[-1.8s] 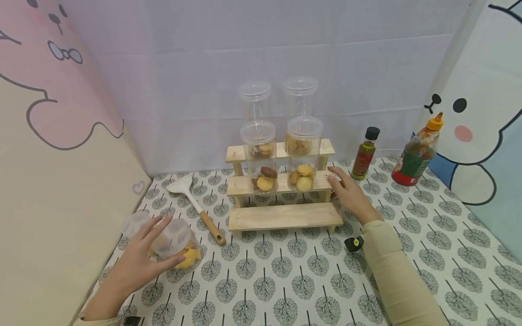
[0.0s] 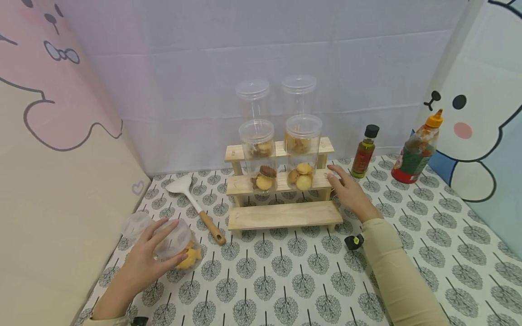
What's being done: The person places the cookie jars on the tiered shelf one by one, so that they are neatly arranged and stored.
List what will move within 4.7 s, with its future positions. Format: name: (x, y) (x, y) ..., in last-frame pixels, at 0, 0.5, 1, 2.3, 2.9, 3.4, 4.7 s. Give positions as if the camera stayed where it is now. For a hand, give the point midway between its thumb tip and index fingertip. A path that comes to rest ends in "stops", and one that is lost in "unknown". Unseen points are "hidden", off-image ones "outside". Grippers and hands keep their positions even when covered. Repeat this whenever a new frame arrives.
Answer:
clear cookie jar with lid: (181, 246) (192, 235) (216, 219) (265, 211) stops
left hand: (181, 240) (192, 229) (218, 213) (272, 208) (272, 208) (272, 204) (265, 202)

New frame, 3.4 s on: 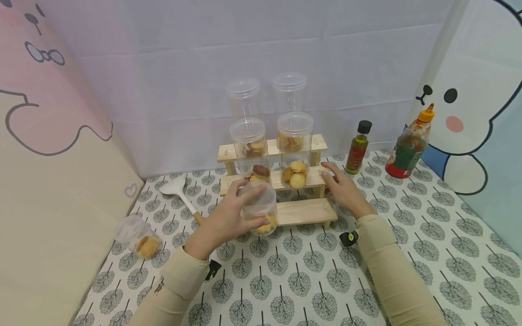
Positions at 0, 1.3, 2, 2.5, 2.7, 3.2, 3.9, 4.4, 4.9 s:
left hand: (265, 204) (258, 202) (185, 204) (145, 211) (140, 214) (136, 222) (138, 225) stops

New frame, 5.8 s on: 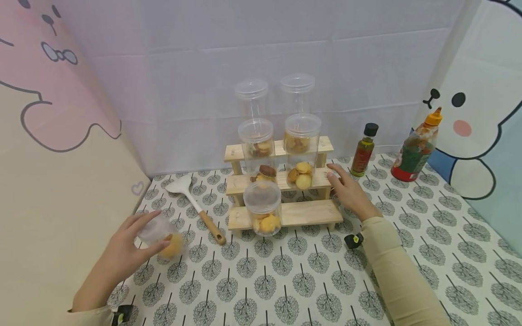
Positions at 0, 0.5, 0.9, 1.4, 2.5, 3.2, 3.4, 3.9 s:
clear cookie jar with lid: (162, 235) (195, 236) (235, 238) (284, 239) (312, 200) stops
left hand: (164, 227) (196, 231) (239, 234) (288, 234) (322, 195) (319, 197) stops

